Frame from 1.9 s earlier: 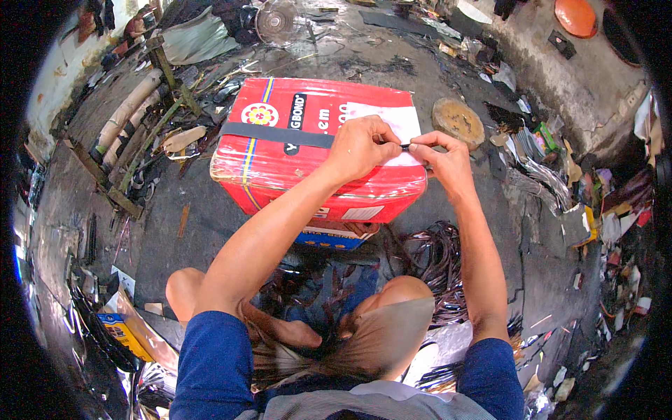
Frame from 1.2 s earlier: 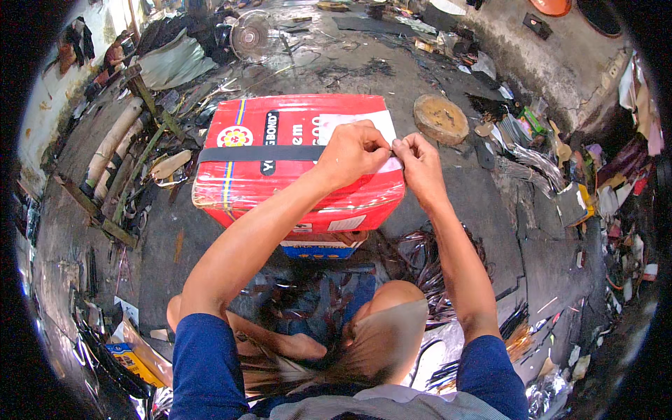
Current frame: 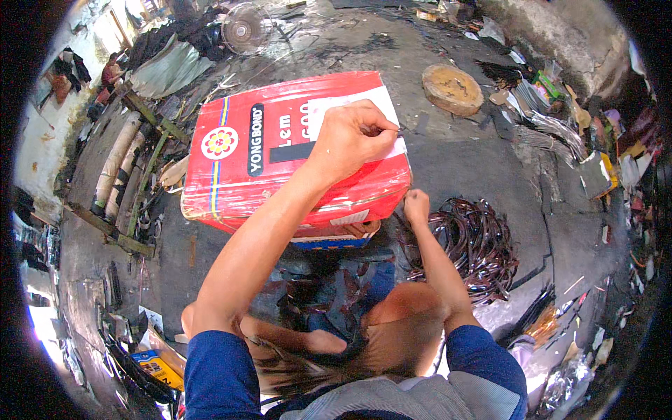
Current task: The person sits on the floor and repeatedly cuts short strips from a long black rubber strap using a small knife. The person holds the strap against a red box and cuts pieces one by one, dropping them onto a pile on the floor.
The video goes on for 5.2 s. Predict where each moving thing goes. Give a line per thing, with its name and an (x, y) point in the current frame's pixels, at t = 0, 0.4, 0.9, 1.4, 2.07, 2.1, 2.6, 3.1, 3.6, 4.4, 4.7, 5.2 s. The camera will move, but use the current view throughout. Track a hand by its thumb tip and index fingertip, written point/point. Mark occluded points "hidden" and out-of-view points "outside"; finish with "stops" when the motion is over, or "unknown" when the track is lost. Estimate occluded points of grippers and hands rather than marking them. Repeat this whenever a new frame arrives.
black rubber strap: (302, 152) (408, 203) (415, 186) (411, 246) hidden hidden hidden hidden hidden hidden hidden hidden
black rubber strap: hidden hidden hidden (335, 277) (300, 281) (296, 280) (327, 240) (374, 197) (276, 163) (264, 157) (265, 152) (261, 150)
left hand: (390, 134)/(391, 129) (390, 134)/(394, 129) (388, 147)/(404, 136) (343, 293)/(327, 282) (287, 276)/(283, 264) (286, 275)/(282, 263) (313, 298)/(305, 227) (350, 314)/(331, 263) (195, 207)/(194, 209) (378, 139)/(373, 126) (376, 141)/(373, 128) (377, 135)/(371, 128)
right hand: (406, 189)/(408, 194) (415, 221)/(418, 222) (440, 231)/(446, 228) (414, 263)/(411, 268) (318, 312)/(304, 266) (318, 311)/(309, 274) (287, 200)/(289, 158) (370, 78)/(371, 69) (392, 110)/(392, 107) (393, 134)/(395, 126) (398, 139)/(397, 128) (392, 136)/(394, 128)

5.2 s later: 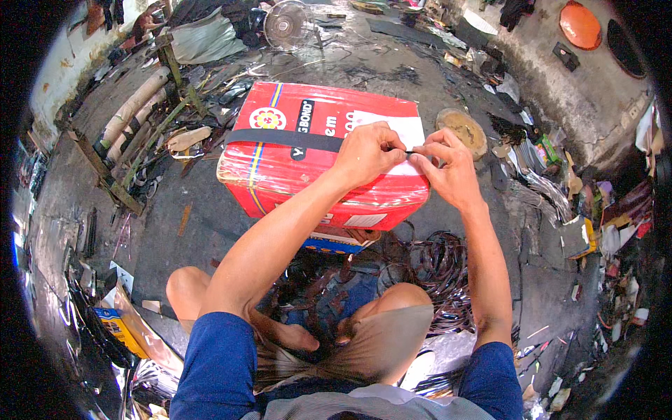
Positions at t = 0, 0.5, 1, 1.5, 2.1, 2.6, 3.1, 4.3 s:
black rubber strap: (299, 140) (303, 140) (311, 146) (311, 146) (409, 200) (410, 213) (417, 247) hidden
left hand: (402, 155)/(398, 149) (398, 148)/(396, 147) (419, 155)/(416, 154) (416, 152)/(415, 151) (418, 152)/(419, 152) (415, 156)/(421, 154) (405, 206)/(421, 196) (326, 236)/(319, 241)
right hand: (416, 159)/(419, 152) (414, 149)/(418, 146) (432, 154)/(426, 166) (424, 131)/(426, 139) (401, 222)/(401, 227) (410, 247)/(411, 249) (434, 264)/(433, 269) (361, 245)/(364, 223)

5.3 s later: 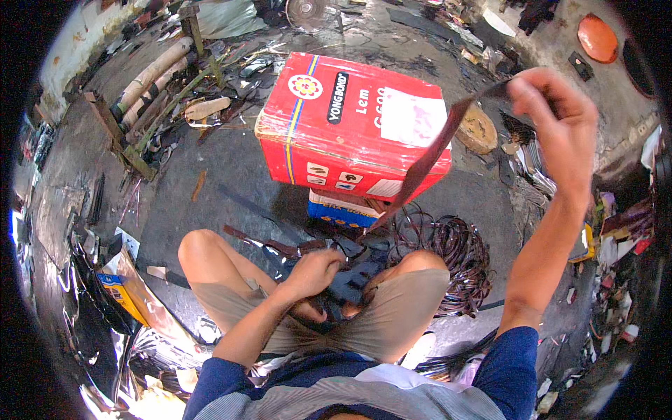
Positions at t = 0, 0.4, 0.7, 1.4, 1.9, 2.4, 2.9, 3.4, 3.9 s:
black rubber strap: (425, 163) (389, 196) (366, 125) (325, 114) (326, 112) (329, 115) (338, 115) (340, 117) (345, 127)
left hand: (340, 270)/(346, 258) (405, 220)/(398, 171) (278, 140)/(274, 142) (420, 135)/(418, 125) (419, 138)/(417, 130) (417, 130)/(415, 129) (433, 135)/(432, 133) (440, 136)/(438, 134) (439, 137)/(439, 136)
right hand: (506, 99)/(505, 100) (417, 180)/(415, 170) (448, 121)/(452, 124) (435, 134)/(437, 126) (436, 140)/(437, 133) (432, 135)/(437, 132) (447, 129)/(444, 142) (456, 109)/(450, 128) (430, 158)/(428, 164)

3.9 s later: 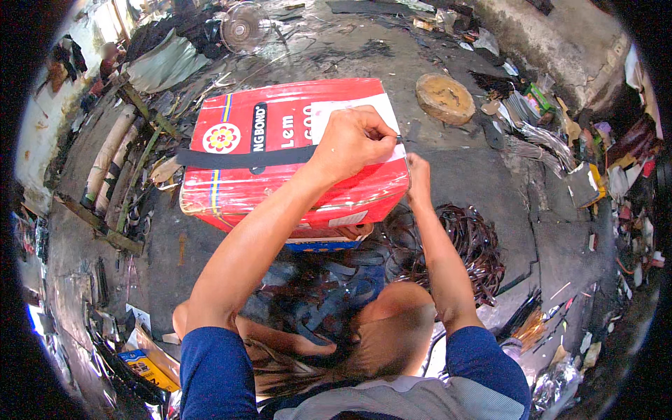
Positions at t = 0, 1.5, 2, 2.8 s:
black rubber strap: (289, 156) (417, 230) hidden hidden
black rubber strap: hidden (325, 292) (331, 289) (339, 222)
left hand: (390, 140)/(391, 137) (327, 300)/(321, 292) (321, 259)/(321, 256) (310, 305)/(250, 223)
right hand: (399, 155)/(399, 160) (443, 238)/(439, 240) (374, 269)/(362, 232) (320, 292)/(335, 270)

